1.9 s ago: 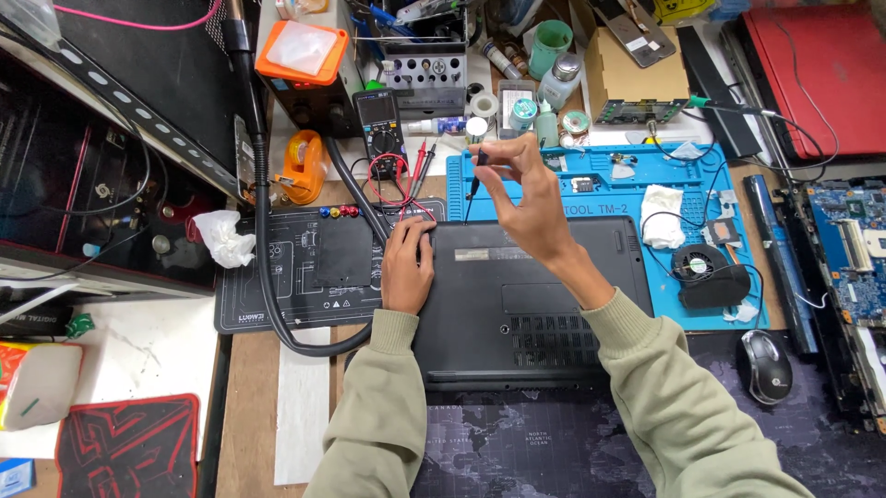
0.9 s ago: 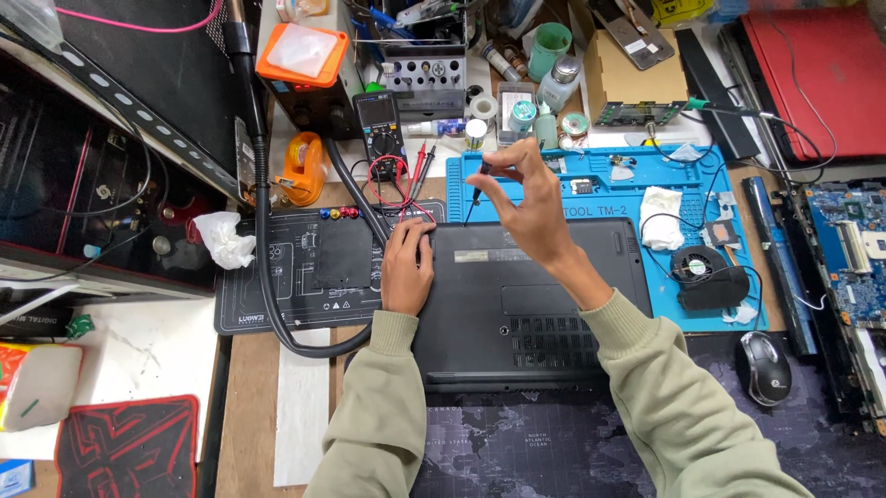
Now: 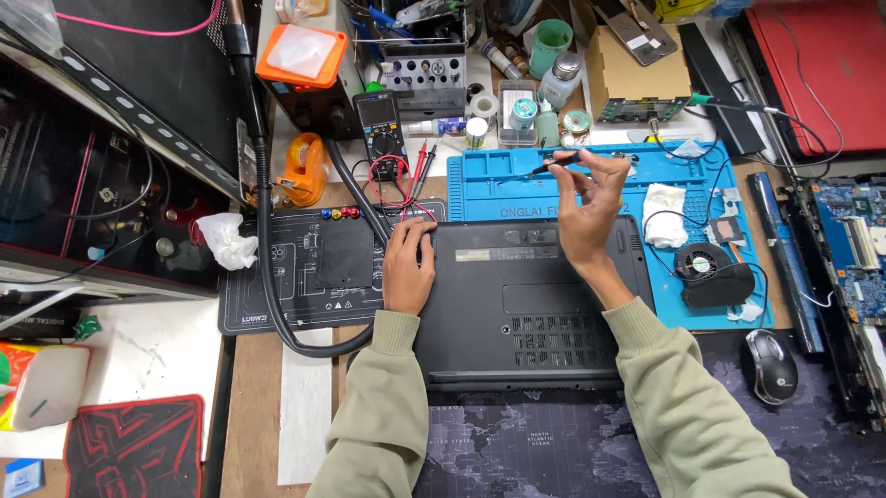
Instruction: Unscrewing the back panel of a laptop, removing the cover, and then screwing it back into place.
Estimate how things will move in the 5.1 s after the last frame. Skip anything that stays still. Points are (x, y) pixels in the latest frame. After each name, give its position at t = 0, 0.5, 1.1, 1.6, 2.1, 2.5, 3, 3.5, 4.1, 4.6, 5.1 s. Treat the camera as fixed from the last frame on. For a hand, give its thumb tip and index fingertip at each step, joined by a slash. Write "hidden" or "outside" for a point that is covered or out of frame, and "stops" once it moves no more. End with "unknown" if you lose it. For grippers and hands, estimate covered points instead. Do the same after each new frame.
black precision screwdriver: (541, 169) (540, 174) (553, 180) (553, 184) (551, 186) (550, 187) (549, 187) (549, 183) (445, 214) (405, 237) (401, 234)
left hand: (425, 237)/(435, 227) (418, 230)/(431, 223) (481, 222)/(474, 202) (483, 220)/(482, 215) (488, 225)/(469, 225) (490, 227)/(471, 230) (465, 235)/(456, 217) (409, 243)/(416, 219) (400, 244)/(413, 220) (405, 246)/(414, 225) (407, 247)/(414, 230)
right hand: (557, 165)/(583, 152) (558, 173)/(588, 162) (582, 170)/(617, 159) (579, 174)/(610, 161) (577, 173)/(610, 160) (576, 173)/(605, 159) (576, 171)/(607, 157) (577, 169)/(609, 155) (454, 204)/(469, 171) (415, 240)/(413, 215) (410, 235)/(404, 218)

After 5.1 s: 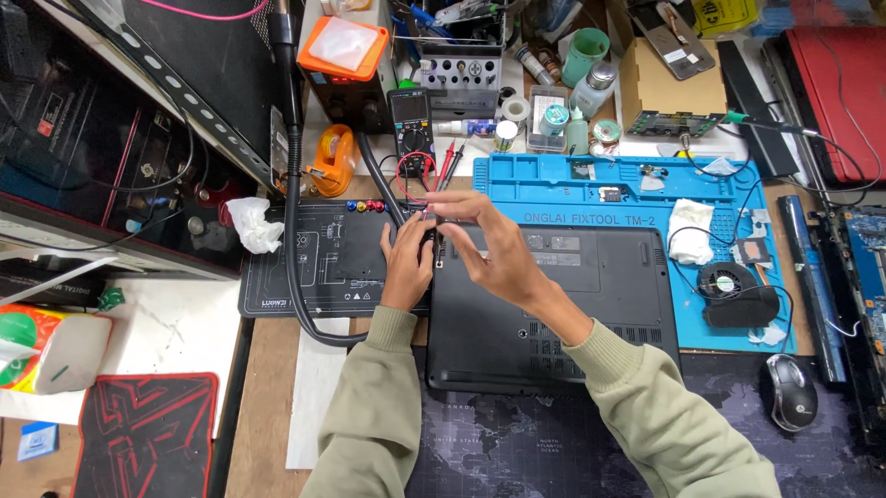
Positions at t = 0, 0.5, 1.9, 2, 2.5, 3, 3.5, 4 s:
right hand: (441, 228)/(437, 211) (437, 241)/(445, 224) (433, 238)/(441, 223) (435, 228)/(432, 217) (434, 227)/(436, 211) (428, 234)/(430, 219) (422, 232)/(419, 222) (435, 244)/(435, 227)

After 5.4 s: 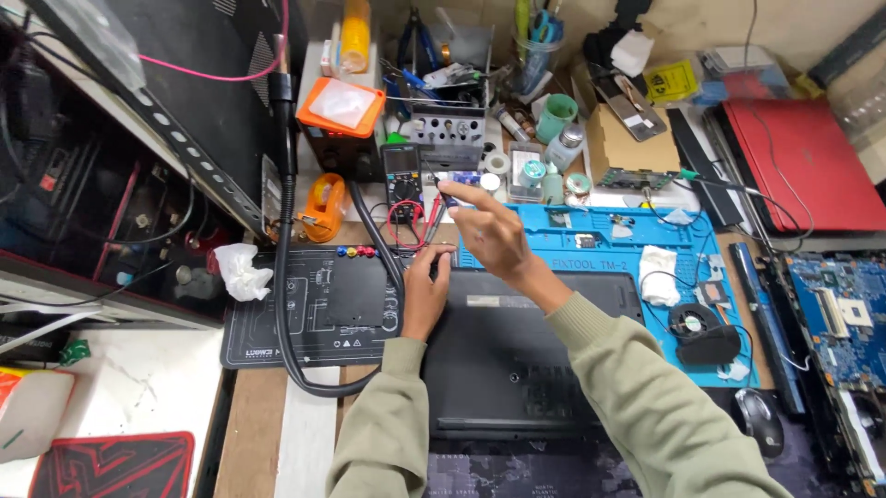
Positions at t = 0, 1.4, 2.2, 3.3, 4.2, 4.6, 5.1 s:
black precision screwdriver: (447, 205) (426, 139) hidden hidden hidden hidden hidden
black Acer laptop: (540, 353) (540, 353) (538, 354) (551, 346) (555, 245) (547, 285) (569, 282)
left hand: (444, 253)/(455, 249) (442, 253)/(454, 249) (449, 256)/(458, 254) (433, 290)/(455, 272) (437, 253)/(434, 236) (455, 275)/(455, 258) (451, 315)/(446, 294)
right hand: (449, 208)/(450, 215) (425, 144)/(415, 142) (533, 379)/(533, 334) (569, 437)/(546, 417) (653, 261)/(700, 233) (668, 279)/(658, 255) (659, 295)/(652, 271)

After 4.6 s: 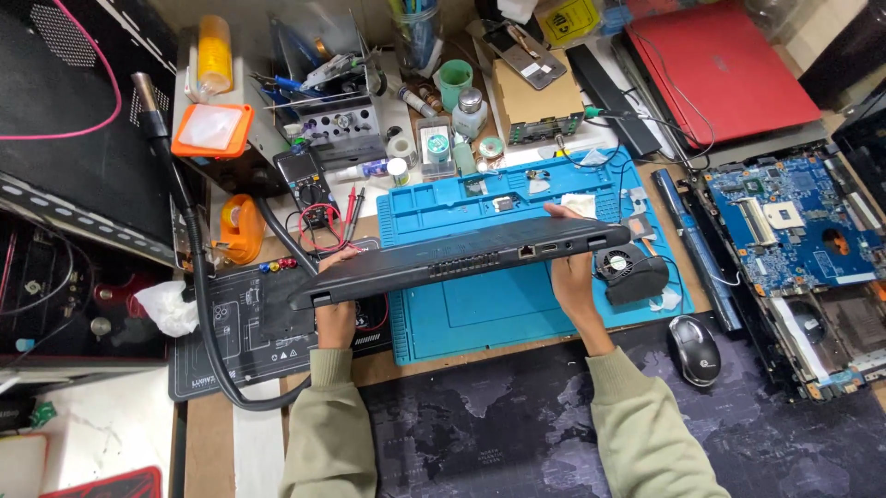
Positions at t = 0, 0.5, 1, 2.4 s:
black Acer laptop: (462, 259) (488, 253) (456, 238) (743, 69)
left hand: (365, 269)/(362, 253) (352, 311)/(342, 293) (366, 335)/(356, 335) (580, 234)/(567, 209)
right hand: (563, 229)/(554, 206) (575, 244)/(568, 221) (605, 218)/(581, 220) (807, 162)/(774, 144)

